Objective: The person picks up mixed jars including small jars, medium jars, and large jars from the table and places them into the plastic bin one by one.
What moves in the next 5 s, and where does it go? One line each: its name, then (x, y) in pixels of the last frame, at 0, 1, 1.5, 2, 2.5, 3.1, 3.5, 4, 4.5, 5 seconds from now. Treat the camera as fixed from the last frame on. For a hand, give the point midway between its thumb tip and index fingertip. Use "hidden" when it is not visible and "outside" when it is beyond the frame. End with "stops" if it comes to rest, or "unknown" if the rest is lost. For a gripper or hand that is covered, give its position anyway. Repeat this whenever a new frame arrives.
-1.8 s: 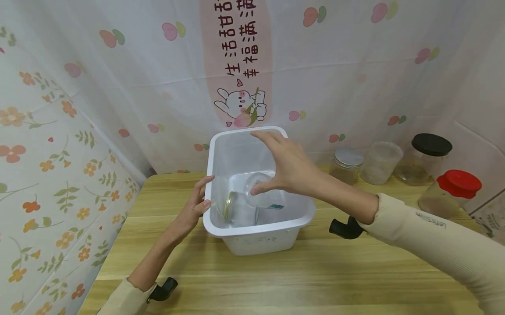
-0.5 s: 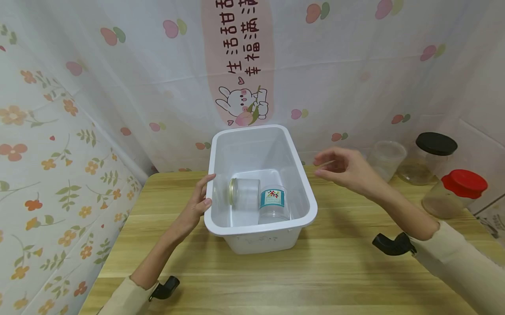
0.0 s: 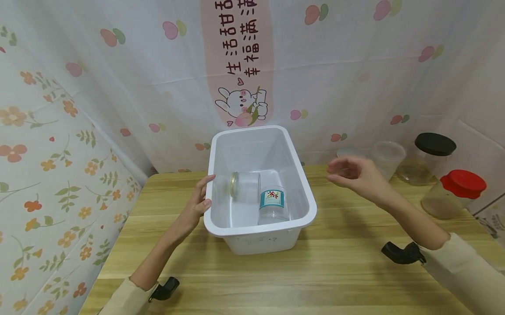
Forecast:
right hand: (333, 173) (349, 177) (363, 168) (364, 165) (361, 161) stops

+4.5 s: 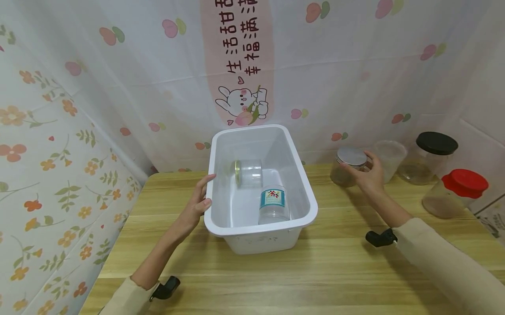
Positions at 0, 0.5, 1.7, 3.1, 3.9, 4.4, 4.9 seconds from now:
clear jar with silver lid: (348, 166) (348, 167) (345, 160) (337, 148) (326, 133) (320, 126) (312, 123)
right hand: (358, 157) (360, 157) (357, 150) (350, 136) (338, 121) (331, 115) (319, 116)

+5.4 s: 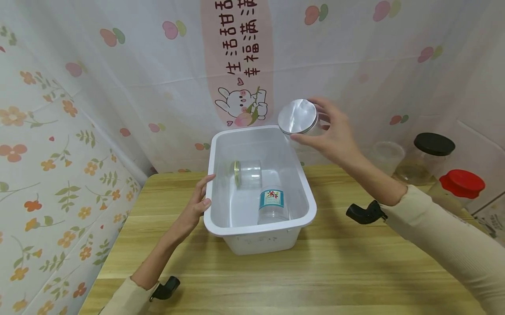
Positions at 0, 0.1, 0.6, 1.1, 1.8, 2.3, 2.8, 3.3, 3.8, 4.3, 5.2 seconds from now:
clear jar with silver lid: (301, 121) (298, 122) (288, 124) (276, 127) (243, 211) stops
right hand: (303, 118) (300, 119) (286, 123) (274, 128) (278, 137) (308, 137) (321, 150) (327, 156) (335, 160) (346, 164) (365, 169)

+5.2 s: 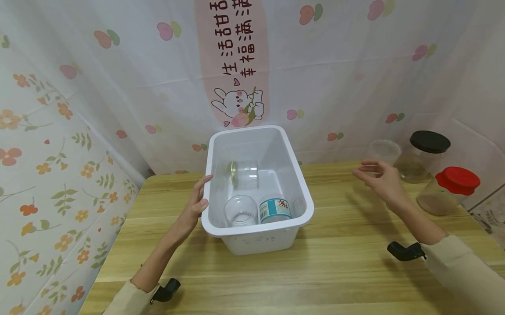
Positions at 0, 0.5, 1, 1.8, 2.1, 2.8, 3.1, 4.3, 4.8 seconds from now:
right hand: (362, 168) (373, 167) (387, 161) (390, 155) (390, 154) (392, 151) stops

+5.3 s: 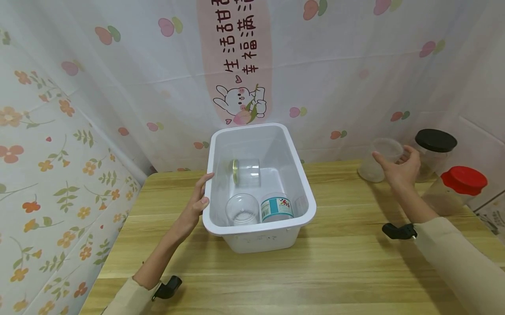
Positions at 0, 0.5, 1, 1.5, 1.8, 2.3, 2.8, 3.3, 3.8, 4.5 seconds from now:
frosted translucent plastic jar: (380, 160) (374, 160) (367, 158) (360, 157) (356, 155) (347, 154) (343, 153) (338, 146) (332, 141) (324, 132)
right hand: (394, 148) (389, 148) (382, 147) (375, 146) (370, 145) (361, 143) (356, 141) (352, 133) (347, 128) (336, 117)

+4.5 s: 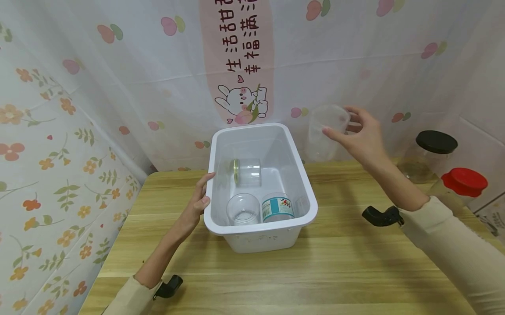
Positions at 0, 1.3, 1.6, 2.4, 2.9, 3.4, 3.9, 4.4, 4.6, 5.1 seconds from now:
frosted translucent plastic jar: (326, 132) (307, 121) (295, 122) (271, 129) (255, 161) (258, 191) stops
right hand: (338, 118) (310, 116) (298, 119) (272, 128) (259, 146) (279, 140) (302, 145) (322, 152) (328, 155) (338, 162)

